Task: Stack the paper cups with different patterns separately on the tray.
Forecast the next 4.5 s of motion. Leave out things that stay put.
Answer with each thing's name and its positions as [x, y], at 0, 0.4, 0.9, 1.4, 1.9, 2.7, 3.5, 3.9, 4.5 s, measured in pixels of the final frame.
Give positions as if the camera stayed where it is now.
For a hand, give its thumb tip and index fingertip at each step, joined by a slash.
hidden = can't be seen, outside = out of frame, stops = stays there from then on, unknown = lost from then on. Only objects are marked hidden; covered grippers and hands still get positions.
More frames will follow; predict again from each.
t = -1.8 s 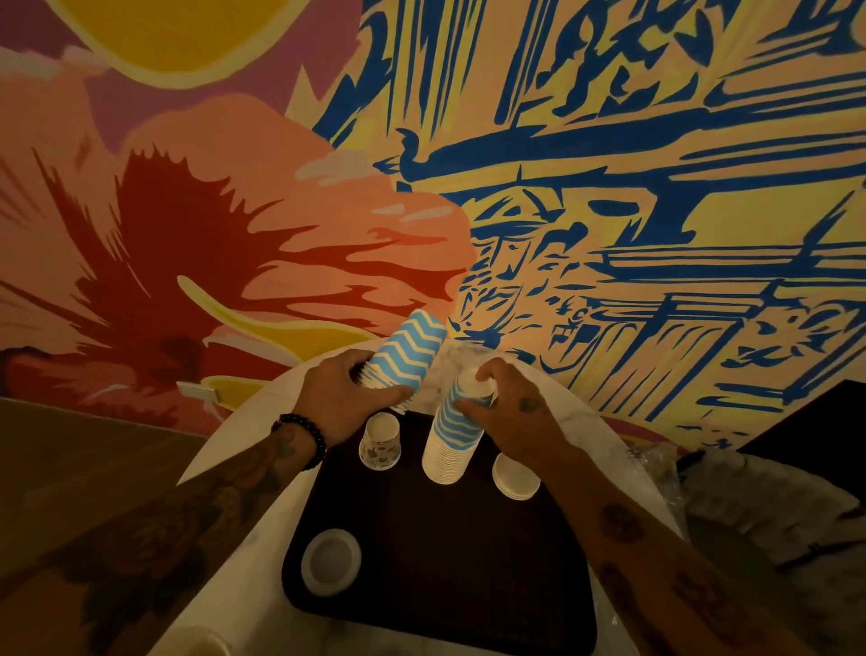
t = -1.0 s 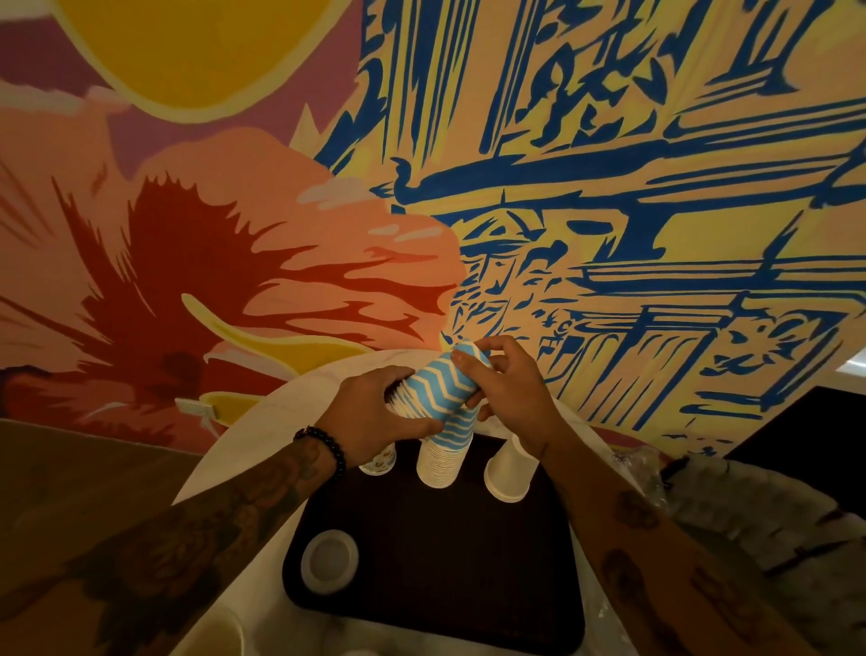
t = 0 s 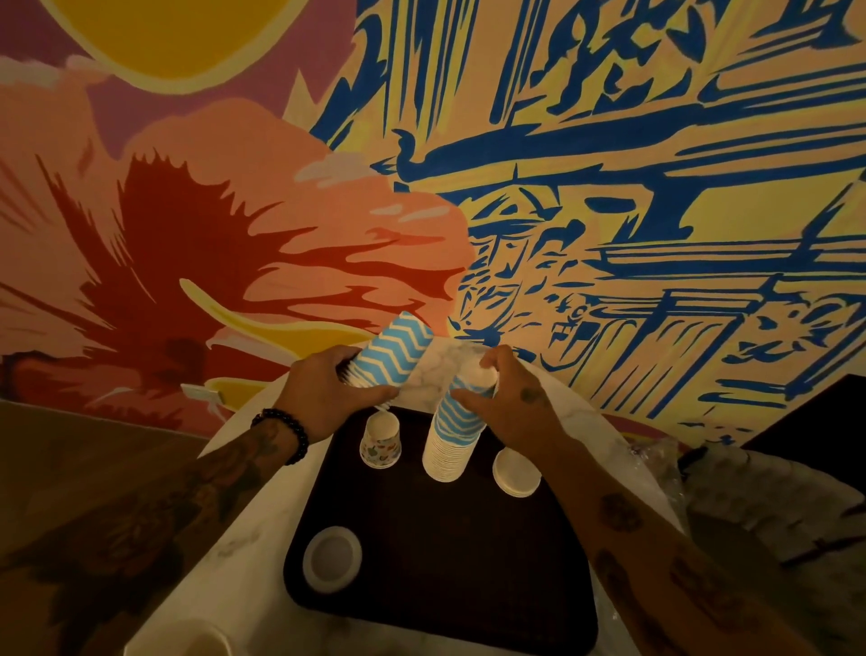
stack of blue zigzag paper cups: [390, 353] [404, 359] [424, 386] [392, 360] [395, 351] [424, 378] [403, 360] [396, 349] [434, 358]
blue zigzag paper cup: hidden hidden [446, 378] [497, 336] [460, 403] [466, 433] [466, 433] hidden hidden
blue zigzag paper cup: hidden hidden hidden hidden hidden [454, 354] [511, 320] [468, 394] [465, 412]
left hand: [393, 390]/[373, 356] [411, 396]/[392, 358] [442, 426]/[420, 370] [398, 394]/[382, 366] [401, 384]/[387, 360] [447, 406]/[432, 357] [404, 399]/[386, 369] [399, 388]/[379, 365] [436, 404]/[410, 351]
right hand: [453, 390]/[481, 367] [464, 341]/[481, 336] [462, 341]/[477, 334] [505, 313]/[526, 302] [449, 400]/[477, 378] [431, 357]/[438, 345] [510, 308]/[553, 295] [455, 389]/[489, 360] [477, 321]/[488, 319]

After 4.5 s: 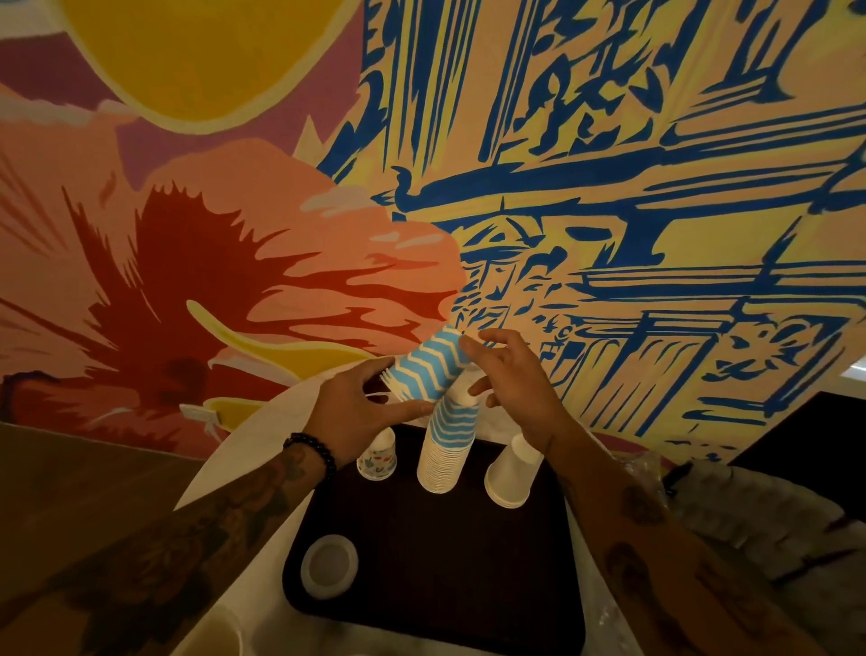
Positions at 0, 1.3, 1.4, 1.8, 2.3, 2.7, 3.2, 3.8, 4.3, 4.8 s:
stack of blue zigzag paper cups: [426, 368] [392, 361] [398, 362] [443, 382] [417, 364] [391, 351] [439, 347] [460, 338] [474, 352] [457, 410]
blue zigzag paper cup: hidden hidden hidden [452, 375] [497, 333] [457, 403] [457, 411] [457, 411] [457, 411] hidden
left hand: [428, 408]/[405, 362] [390, 394]/[368, 368] [395, 397]/[372, 368] [443, 416]/[425, 379] [408, 392]/[389, 366] [389, 381]/[368, 358] [440, 384]/[416, 353] [452, 381]/[427, 337] [405, 374]/[386, 345] [396, 385]/[381, 360]
right hand: [465, 334]/[476, 333] [447, 403]/[466, 383] [455, 385]/[471, 369] [470, 346]/[473, 353] [515, 303]/[528, 305] [449, 392]/[467, 373] [480, 331]/[486, 327] [463, 326]/[487, 312] [464, 350]/[491, 329] [459, 407]/[480, 379]

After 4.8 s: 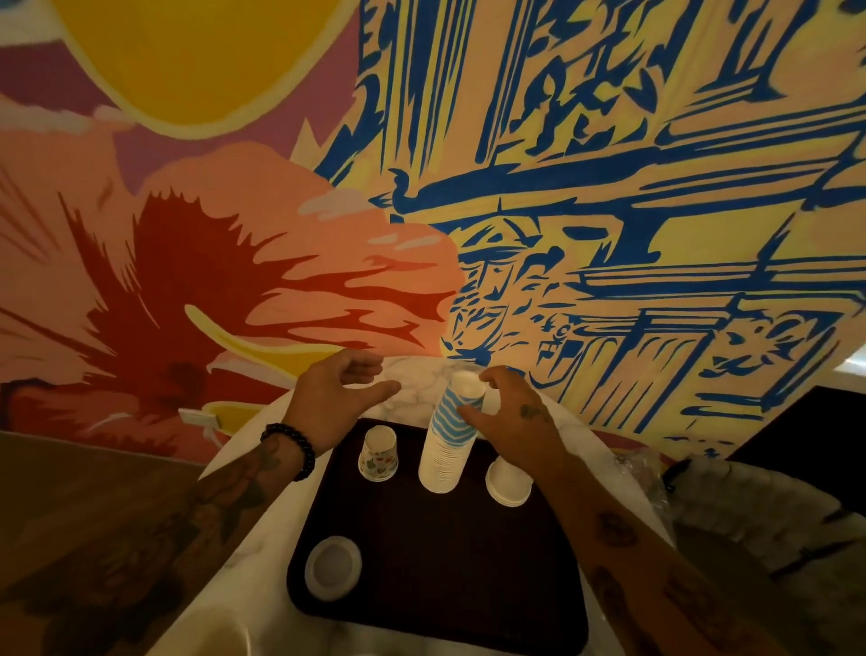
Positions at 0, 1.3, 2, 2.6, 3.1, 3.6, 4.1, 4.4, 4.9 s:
stack of colorful printed paper cups: hidden outside outside outside outside outside [411, 499] [280, 368] [259, 382]
left hand: [397, 386]/[382, 361] outside outside outside/[560, 634] outside/[457, 550] outside/[437, 600] [454, 508]/[413, 449] [294, 328]/[319, 352] [279, 357]/[285, 370]
right hand: [460, 406]/[479, 379] outside outside outside outside [684, 591]/[669, 479] [442, 348]/[437, 287] [323, 272]/[322, 230] [321, 308]/[333, 311]

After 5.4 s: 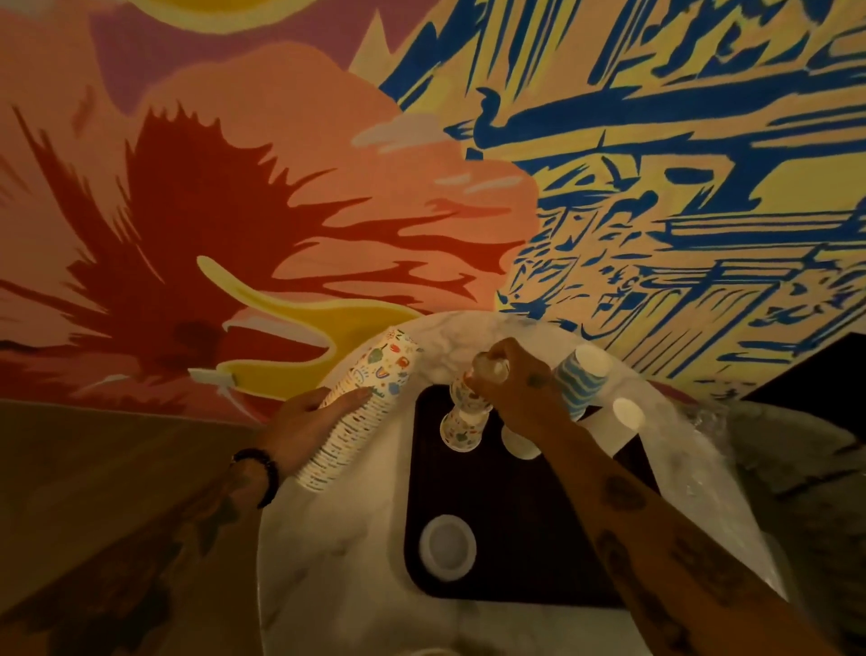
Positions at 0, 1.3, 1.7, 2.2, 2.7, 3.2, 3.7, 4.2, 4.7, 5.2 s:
stack of colorful printed paper cups: [355, 410] [366, 437] [353, 437] [372, 429] [389, 440] [359, 436] [359, 434] [391, 438] [380, 438] [372, 433]
colorful printed paper cup: [476, 385] [461, 425] hidden hidden hidden hidden hidden hidden hidden hidden
colorful printed paper cup: hidden [469, 357] [473, 401] [462, 425] [462, 425] [462, 425] hidden hidden hidden hidden
colorful printed paper cup: hidden hidden hidden hidden [431, 394] [481, 368] [468, 417] [463, 426] [463, 426] hidden
colorful printed paper cup: hidden hidden hidden hidden hidden hidden hidden [426, 395] [470, 358] [472, 408]
left hand: [371, 386]/[364, 398] [384, 417]/[363, 426] [362, 415]/[350, 424] [385, 412]/[366, 419] [409, 429]/[389, 426] [371, 417]/[355, 426] [369, 415]/[354, 422] [411, 429]/[386, 426] [396, 424]/[374, 429] [385, 417]/[365, 424]
right hand: [471, 367]/[489, 359] [475, 328]/[499, 322] [471, 385]/[495, 369] [467, 351]/[479, 359] [440, 367]/[450, 359] [485, 351]/[500, 341] [470, 387]/[484, 379] [430, 362]/[441, 361] [488, 326]/[497, 325] [475, 390]/[487, 381]

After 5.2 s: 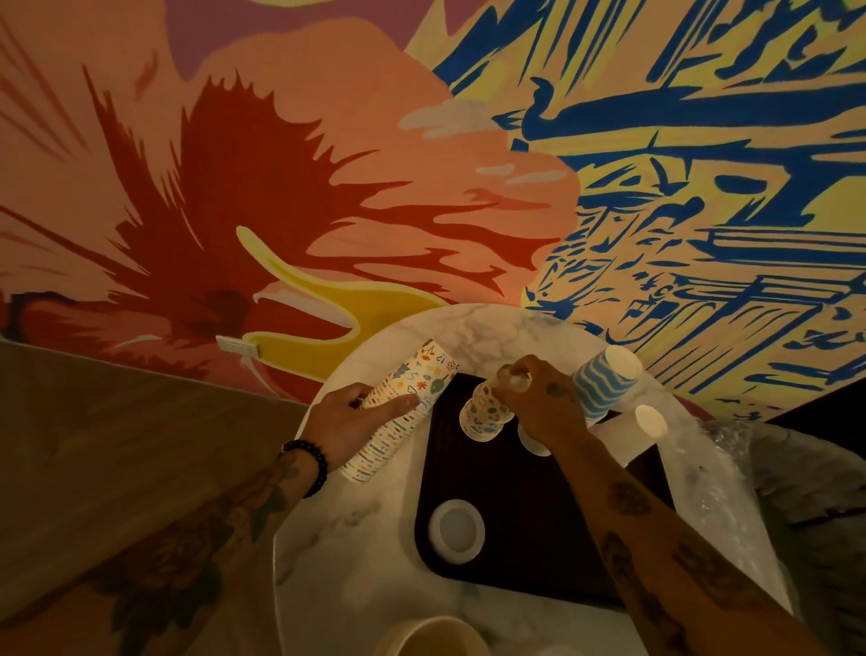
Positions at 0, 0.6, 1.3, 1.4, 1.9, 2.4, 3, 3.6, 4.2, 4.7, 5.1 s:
stack of colorful printed paper cups: [396, 411] [427, 418] [409, 416] [402, 417] [406, 412] [440, 422] [408, 418] [424, 409] [432, 421] [415, 414] [425, 413]
colorful printed paper cup: hidden [463, 379] [502, 346] [516, 349] [490, 405] [492, 416] [492, 416] hidden hidden hidden hidden
colorful printed paper cup: hidden hidden hidden hidden hidden [473, 389] [516, 355] [492, 411] [492, 411] hidden hidden
colorful printed paper cup: hidden hidden hidden hidden hidden hidden hidden hidden [490, 371] [503, 391] [496, 412]
left hand: [411, 397]/[390, 402] [453, 406]/[424, 400] [429, 406]/[403, 404] [419, 403]/[397, 405] [420, 400]/[401, 398] [455, 415]/[436, 401] [419, 404]/[402, 403] [439, 396]/[418, 395] [448, 413]/[430, 403] [427, 400]/[409, 396] [441, 401]/[422, 395]
right hand: [499, 381]/[512, 373] [470, 352]/[480, 349] [517, 322]/[534, 316] [522, 327]/[545, 319] [500, 381]/[524, 356] [481, 364]/[490, 363] [523, 343]/[539, 335] [502, 357]/[509, 360] [503, 337]/[514, 339] [503, 371]/[527, 349] [489, 341]/[497, 346]

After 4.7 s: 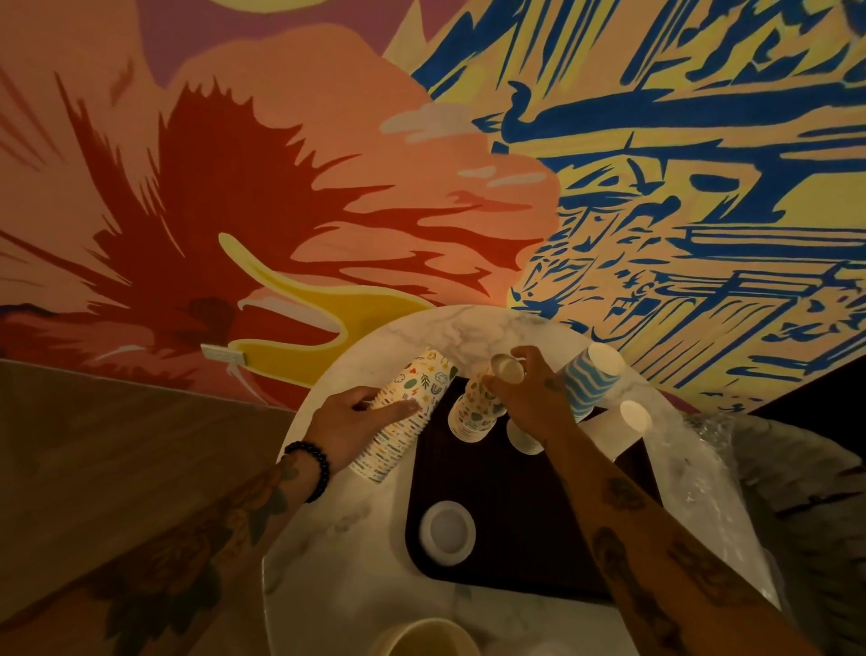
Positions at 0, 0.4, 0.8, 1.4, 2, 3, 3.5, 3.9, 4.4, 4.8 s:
stack of colorful printed paper cups: [402, 417] [413, 416] [428, 427] [403, 420] [402, 418] [405, 422] [421, 421] [437, 427] [410, 417] [412, 416]
colorful printed paper cup: [489, 391] [481, 412] [481, 412] [481, 412] hidden hidden hidden hidden hidden hidden
colorful printed paper cup: hidden hidden [458, 393] [501, 349] [479, 407] hidden hidden hidden hidden hidden
colorful printed paper cup: hidden hidden hidden hidden hidden [502, 368] [485, 414] [485, 414] hidden hidden
colorful printed paper cup: hidden hidden hidden hidden hidden hidden hidden [461, 394] [505, 361] [482, 401]
left hand: [414, 403]/[396, 399] [427, 403]/[409, 398] [448, 418]/[429, 402] [419, 412]/[401, 402] [420, 406]/[400, 397] [420, 414]/[402, 402] [435, 413]/[418, 397] [456, 427]/[435, 399] [424, 413]/[403, 393] [428, 411]/[407, 392]
right hand: [489, 371]/[513, 349] [474, 342]/[482, 346] [464, 357]/[475, 363] [512, 321]/[525, 319] [483, 349]/[494, 356] [501, 352]/[524, 331] [475, 348]/[489, 349] [470, 364]/[478, 362] [499, 347]/[526, 329] [487, 369]/[504, 363]

